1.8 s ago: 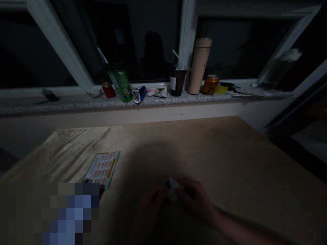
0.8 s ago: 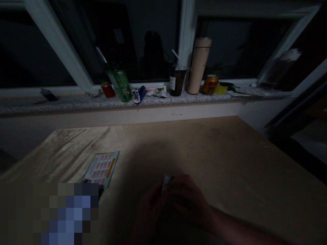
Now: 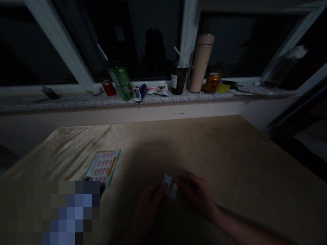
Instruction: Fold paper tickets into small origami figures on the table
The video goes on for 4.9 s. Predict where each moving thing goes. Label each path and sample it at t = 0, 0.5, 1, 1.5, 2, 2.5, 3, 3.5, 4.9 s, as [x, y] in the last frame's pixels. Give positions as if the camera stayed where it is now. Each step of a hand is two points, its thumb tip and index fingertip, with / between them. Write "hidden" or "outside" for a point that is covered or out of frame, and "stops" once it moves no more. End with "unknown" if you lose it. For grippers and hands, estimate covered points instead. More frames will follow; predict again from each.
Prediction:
small folded paper ticket: [170, 185] [167, 190] [167, 192] [168, 189] [171, 190] [171, 189] [171, 190] [173, 187] [176, 186]
left hand: [167, 185]/[170, 181] [164, 183]/[168, 184] [164, 184]/[166, 185] [163, 185]/[163, 185] [165, 190]/[169, 188] [171, 191]/[175, 195] [171, 191]/[174, 196] [169, 188]/[174, 197] [170, 187]/[171, 202]
right hand: [178, 183]/[175, 182] [175, 200]/[171, 189] [172, 204]/[167, 197] [174, 199]/[170, 196] [176, 189]/[173, 186] [175, 189]/[174, 191] [173, 188]/[175, 189] [176, 185]/[179, 199] [173, 189]/[175, 199]

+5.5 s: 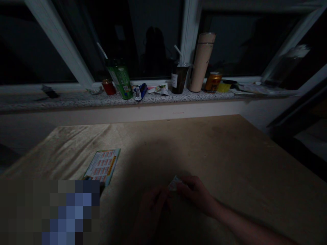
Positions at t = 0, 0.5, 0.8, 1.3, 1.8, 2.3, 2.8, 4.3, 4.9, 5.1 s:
small folded paper ticket: [175, 184] [173, 184] [173, 183] [171, 184] [174, 194] [175, 193] [174, 194] [173, 187] stops
left hand: [167, 187]/[171, 201] [168, 186]/[171, 195] [167, 185]/[172, 198] [172, 192]/[173, 191] [175, 196]/[177, 201] [166, 191]/[171, 193] [173, 193]/[178, 201] [172, 195]/[173, 181] stops
right hand: [176, 185]/[179, 195] [176, 183]/[183, 197] [175, 185]/[186, 196] [176, 186]/[180, 200] [174, 186]/[179, 198] [174, 185]/[181, 197] [174, 187]/[182, 198] [175, 192]/[174, 185] [176, 195]/[172, 185] [176, 194]/[171, 185]

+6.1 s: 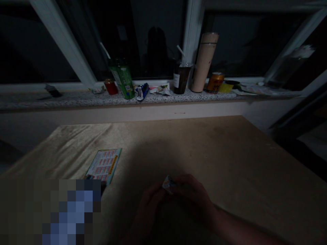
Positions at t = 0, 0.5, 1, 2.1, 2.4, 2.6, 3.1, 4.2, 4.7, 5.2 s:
small folded paper ticket: [169, 184] [168, 184] [173, 197] [174, 199] [175, 201] [173, 191] [173, 190] [171, 192] [172, 189] [174, 193]
left hand: [162, 188]/[164, 184] [173, 193]/[174, 186] [180, 203]/[182, 206] [180, 202]/[181, 209] [175, 197]/[179, 210] [170, 195]/[174, 197] [167, 190]/[172, 203] [165, 186]/[169, 191] [166, 186]/[168, 191] [168, 189]/[170, 194]
right hand: [176, 199]/[170, 189] [178, 191]/[173, 184] [173, 192]/[178, 202] [173, 190]/[176, 209] [173, 189]/[174, 210] [171, 198]/[175, 210] [171, 197]/[173, 209] [169, 201]/[175, 209] [171, 195]/[176, 204] [175, 189]/[176, 198]

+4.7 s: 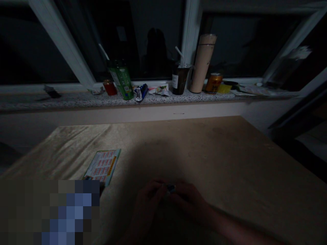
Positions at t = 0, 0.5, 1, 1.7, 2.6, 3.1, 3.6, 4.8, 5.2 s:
left hand: [165, 187]/[167, 192] [167, 190]/[169, 195] [168, 191]/[170, 191] [173, 199]/[168, 195] [166, 192]/[161, 187] [170, 191]/[172, 197] [168, 188]/[172, 191] [166, 189]/[172, 208] [168, 188]/[172, 206]
right hand: [170, 196]/[174, 204] [174, 190]/[175, 198] [180, 185]/[181, 193] [183, 183]/[183, 190] [171, 192]/[170, 189] [173, 192]/[173, 192] [175, 186]/[176, 197] [174, 189]/[172, 202] [177, 182]/[179, 198]

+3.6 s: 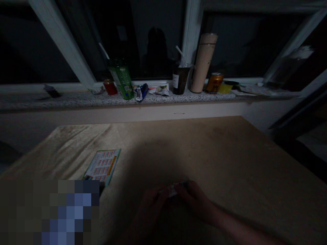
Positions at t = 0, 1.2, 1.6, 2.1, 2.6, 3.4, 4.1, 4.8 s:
small folded paper ticket: [173, 191] [172, 194] [173, 193] [172, 191] [171, 195] [170, 191] [169, 183] [170, 180]
left hand: [168, 188]/[172, 191] [167, 189]/[172, 208] [169, 188]/[173, 206] [173, 188]/[176, 202] [174, 193]/[174, 213] [163, 187]/[168, 202] [156, 181]/[160, 177] [162, 183]/[164, 178]
right hand: [175, 186]/[176, 197] [174, 189]/[172, 202] [177, 182]/[179, 198] [181, 178]/[182, 195] [175, 189]/[175, 206] [172, 192]/[172, 202] [182, 178]/[168, 177] [182, 178]/[175, 178]

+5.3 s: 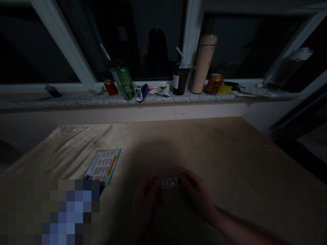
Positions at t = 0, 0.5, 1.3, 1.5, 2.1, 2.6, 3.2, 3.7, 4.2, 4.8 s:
small folded paper ticket: [170, 182] [168, 180] [161, 158] [160, 160] [159, 160] [161, 162] stops
left hand: [159, 180]/[161, 179] [157, 179]/[158, 178] [152, 157]/[153, 157] [152, 158]/[153, 159] [149, 157]/[149, 156] [141, 184]/[144, 176] [128, 199]/[129, 183] [124, 198]/[116, 179] [126, 196]/[110, 179] [128, 200]/[112, 179]
right hand: [180, 176]/[178, 181] [179, 176]/[178, 180] [170, 156]/[170, 157] [168, 158]/[168, 158] [168, 158]/[169, 158] [170, 174]/[168, 174] [141, 187]/[138, 186] [123, 185]/[114, 183] [115, 185]/[103, 173] [119, 186]/[110, 176]

